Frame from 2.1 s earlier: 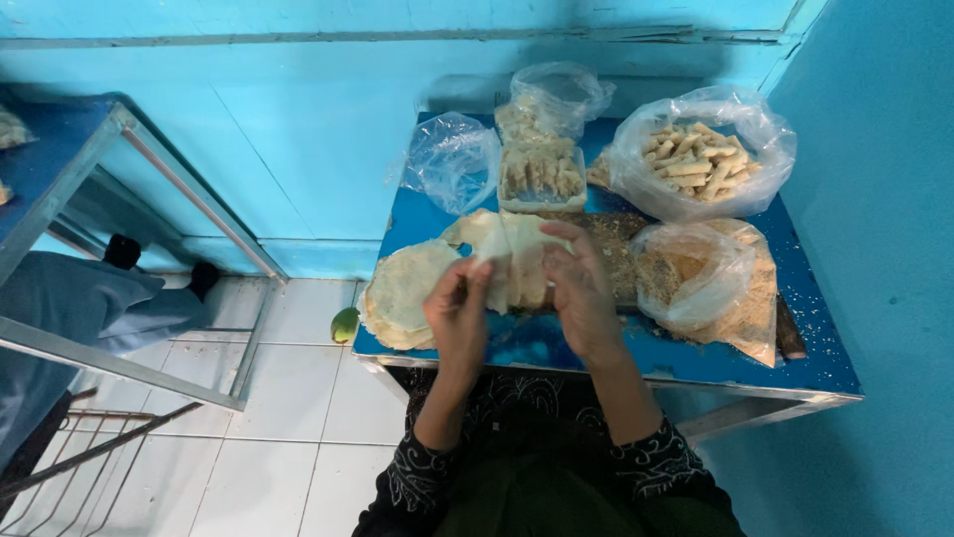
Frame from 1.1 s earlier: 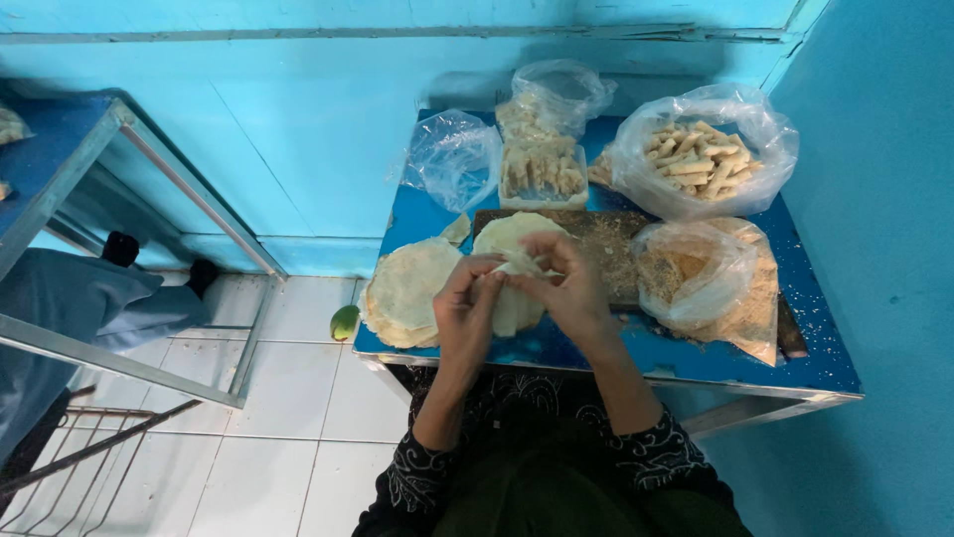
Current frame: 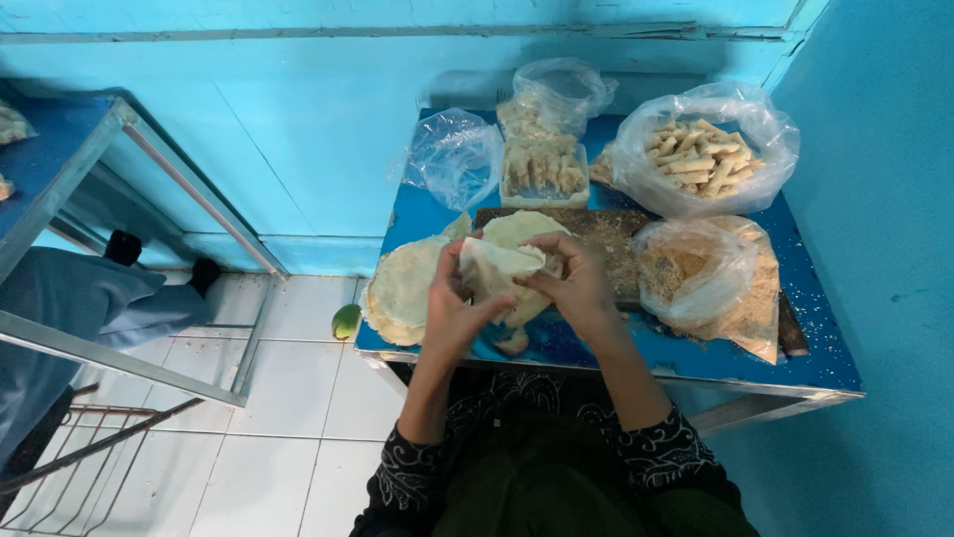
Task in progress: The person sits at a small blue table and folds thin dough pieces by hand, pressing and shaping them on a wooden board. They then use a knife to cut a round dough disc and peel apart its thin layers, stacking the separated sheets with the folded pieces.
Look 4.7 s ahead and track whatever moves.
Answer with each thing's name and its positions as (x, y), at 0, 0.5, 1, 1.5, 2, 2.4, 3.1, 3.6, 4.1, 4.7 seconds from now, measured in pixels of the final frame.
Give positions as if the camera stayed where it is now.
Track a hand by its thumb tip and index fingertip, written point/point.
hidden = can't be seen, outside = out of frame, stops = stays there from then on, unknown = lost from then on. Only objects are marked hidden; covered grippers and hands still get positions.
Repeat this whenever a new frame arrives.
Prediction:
thin round dough sheet: (516, 283) (532, 288) (525, 282) (565, 253) (525, 250) (524, 260) (524, 260) (524, 260) (524, 260) hidden
thin round dough sheet: (492, 272) (487, 285) (447, 271) (404, 285) (404, 287) (428, 272) (500, 263) (524, 247) (521, 231) (523, 252)
left hand: (504, 291)/(481, 247) (462, 276)/(463, 260) (418, 257)/(414, 243) (394, 261)/(394, 248) (411, 260)/(409, 243) (432, 242)/(432, 224) (503, 226)/(505, 231) (484, 224)/(482, 224) (488, 197)/(489, 200) (494, 277)/(505, 269)
right hand: (520, 276)/(524, 248) (550, 258)/(552, 249) (548, 266)/(550, 260) (575, 222)/(573, 210) (546, 250)/(545, 199) (550, 231)/(556, 188) (505, 276)/(514, 194) (527, 212)/(517, 211) (548, 182)/(541, 176) (554, 268)/(550, 262)

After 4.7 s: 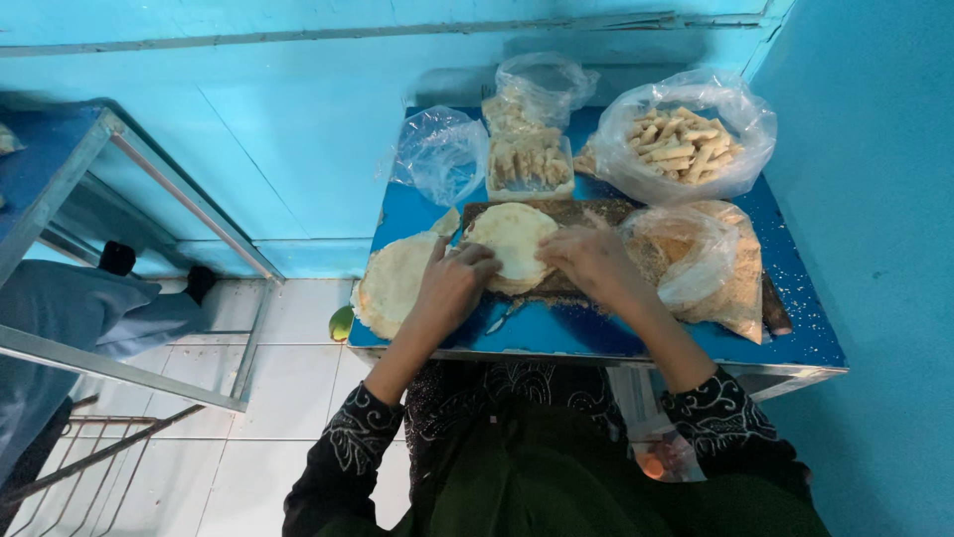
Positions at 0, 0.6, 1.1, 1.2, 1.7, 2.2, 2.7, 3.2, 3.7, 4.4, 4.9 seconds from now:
thin round dough sheet: hidden (411, 281) (407, 280) (407, 273) (497, 186) (502, 276) (495, 288) (489, 293) (499, 269) (491, 288) (488, 287)
thin round dough sheet: hidden hidden hidden (404, 276) (494, 189) (499, 279) (493, 291) (483, 294) (494, 271) (486, 289) (480, 286)
left hand: (486, 272)/(497, 264) (370, 294)/(362, 287) (385, 321)/(368, 311) (387, 319)/(371, 308) (387, 311)/(379, 289) (496, 281)/(490, 263) (487, 304)/(487, 298) (442, 297)/(443, 289) (480, 294)/(481, 272) (466, 301)/(481, 305) (483, 310)/(485, 314)
right hand: (546, 260)/(541, 256) (518, 271)/(511, 257) (420, 288)/(426, 292) (426, 272)/(428, 272) (512, 173)/(506, 175) (514, 273)/(503, 265) (505, 306)/(502, 292) (525, 291)/(517, 255) (496, 293)/(502, 245) (497, 312)/(497, 282) (499, 316)/(499, 300)

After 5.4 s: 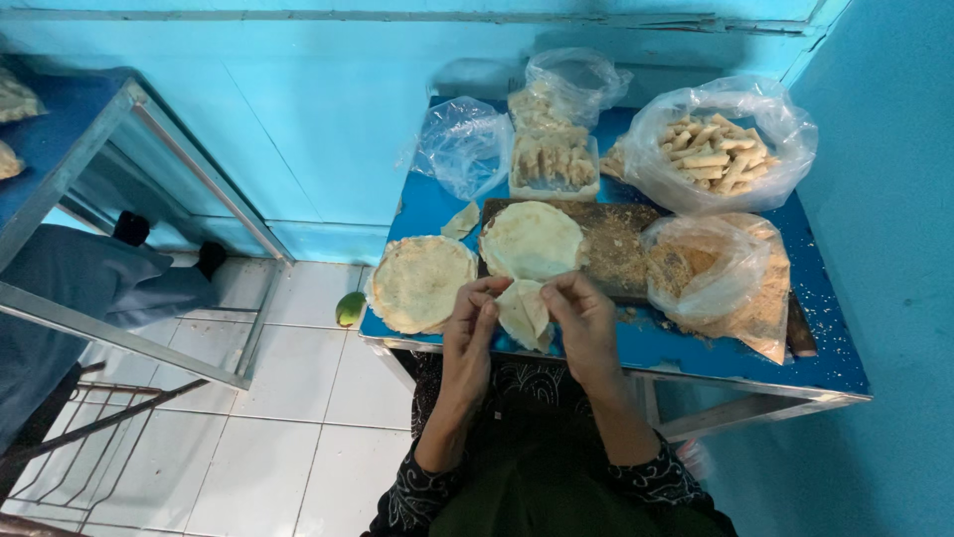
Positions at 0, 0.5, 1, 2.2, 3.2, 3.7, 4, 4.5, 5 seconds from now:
thin round dough sheet: (526, 309) (522, 304) (523, 303) (528, 310) (538, 303) (585, 293) (631, 237) (533, 241) (556, 167)
thin round dough sheet: (519, 313) (512, 308) (516, 311) (514, 310) (508, 317) (436, 302) (401, 291) (416, 298) (422, 300)
left hand: (493, 305)/(500, 311) (485, 296)/(492, 299) (498, 304)/(482, 291) (522, 307)/(517, 287) (505, 304)/(507, 297) (404, 283)/(415, 279) (385, 274)/(395, 266) (401, 271)/(407, 264) (408, 277)/(415, 269)
right hand: (542, 290)/(539, 291) (548, 281)/(541, 285) (535, 291)/(538, 283) (532, 300)/(531, 295) (539, 302)/(538, 273) (606, 267)/(600, 259) (652, 206)/(643, 198) (535, 267)/(520, 254) (563, 192)/(561, 184)

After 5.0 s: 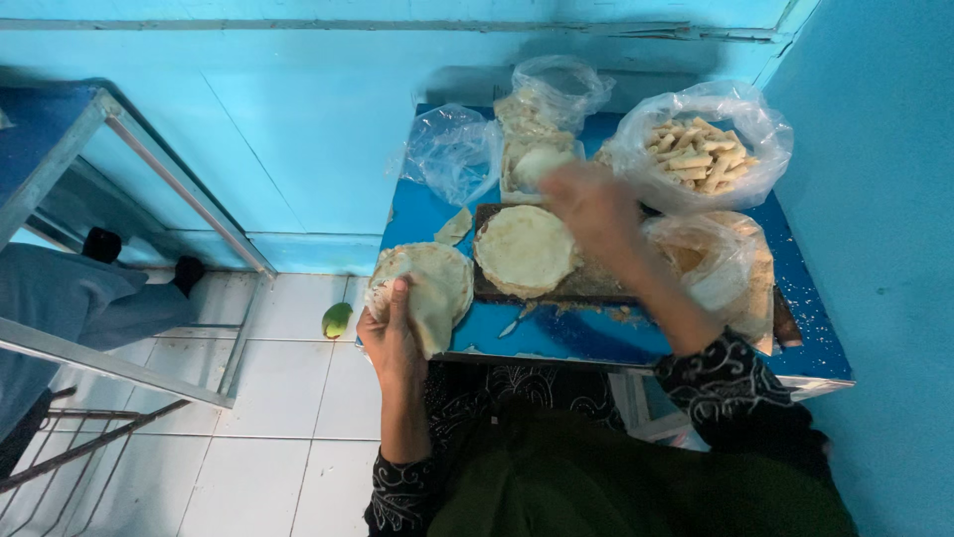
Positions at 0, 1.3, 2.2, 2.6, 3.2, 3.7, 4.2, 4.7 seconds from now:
thin round dough sheet: (414, 307) (516, 238) (526, 247) stops
knife with dark handle: (784, 315) (784, 315) (784, 315) (784, 315) (784, 315) (784, 315) (769, 306) (809, 255)
left hand: (399, 285)/(405, 277) (486, 247)/(485, 217) (498, 250)/(495, 237) (512, 285)/(513, 271) (381, 315)/(375, 306) (394, 317)/(392, 310) (425, 292)/(418, 277) (491, 298)/(508, 280)
right hand: (550, 196)/(548, 188) (546, 229)/(543, 183) (549, 231)/(543, 206) (559, 238)/(561, 220) (454, 312)/(447, 292) (495, 303)/(488, 289) (770, 326)/(777, 285) (817, 310)/(825, 282)

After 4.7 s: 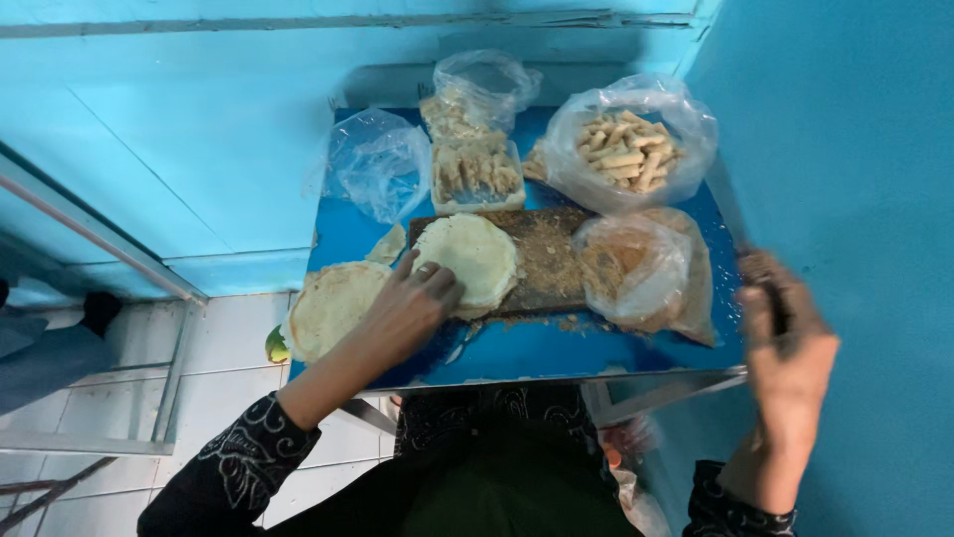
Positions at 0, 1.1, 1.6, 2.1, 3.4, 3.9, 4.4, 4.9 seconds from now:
knife with dark handle: (741, 239) (509, 294) (508, 303) (510, 299) (497, 284) (489, 280) (494, 281) (501, 302)
left hand: (440, 307)/(456, 286) (448, 281)/(468, 237) (441, 303)/(479, 260) (440, 303)/(480, 255) (437, 279)/(474, 236) (435, 279)/(475, 235) (444, 293)/(469, 249) (443, 297)/(471, 252)
right hand: (751, 291)/(757, 264) (536, 341)/(532, 299) (533, 350)/(527, 301) (534, 350)/(528, 299) (533, 331)/(508, 284) (522, 325)/(499, 281) (508, 316)/(506, 268) (552, 362)/(519, 313)

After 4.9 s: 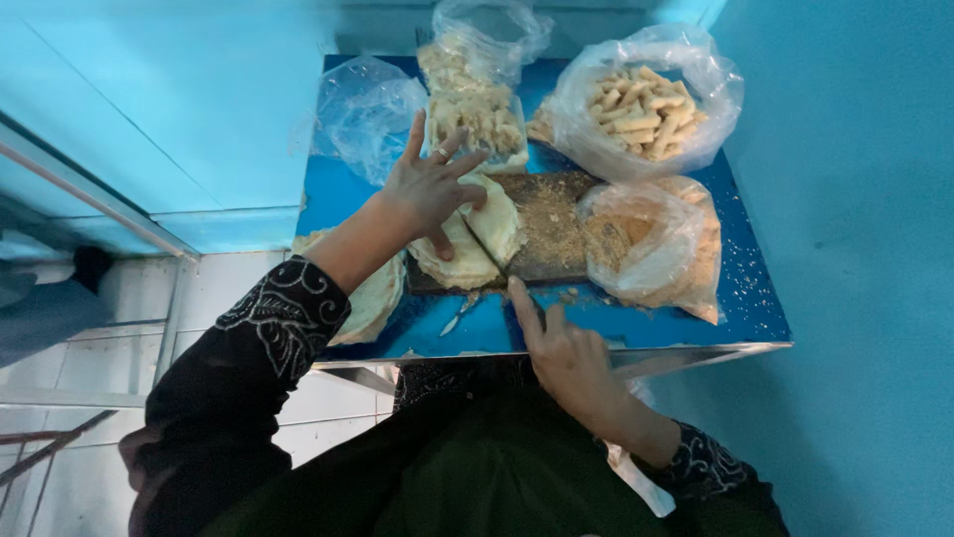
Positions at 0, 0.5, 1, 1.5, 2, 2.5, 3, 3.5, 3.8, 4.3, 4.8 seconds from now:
knife with dark handle: (499, 268) (499, 272) (507, 277) (519, 292) (522, 293) (529, 286) (541, 274) (518, 258) (498, 255) (501, 251) (493, 256)
left hand: (440, 262)/(470, 215) (437, 259)/(483, 210) (438, 261)/(486, 204) (443, 258)/(480, 212) (443, 255)/(487, 196) (435, 254)/(471, 183) (436, 261)/(464, 208) (439, 265)/(425, 236) (441, 268)/(429, 242) (441, 273)/(435, 243) (441, 272)/(437, 244)
right hand: (549, 330)/(517, 280) (546, 329)/(514, 276) (554, 341)/(522, 289) (567, 353)/(533, 300) (571, 354)/(541, 301) (560, 342)/(549, 294) (574, 329)/(566, 279) (548, 316)/(544, 266) (523, 303)/(515, 258) (530, 304)/(521, 258) (518, 303)/(505, 255)

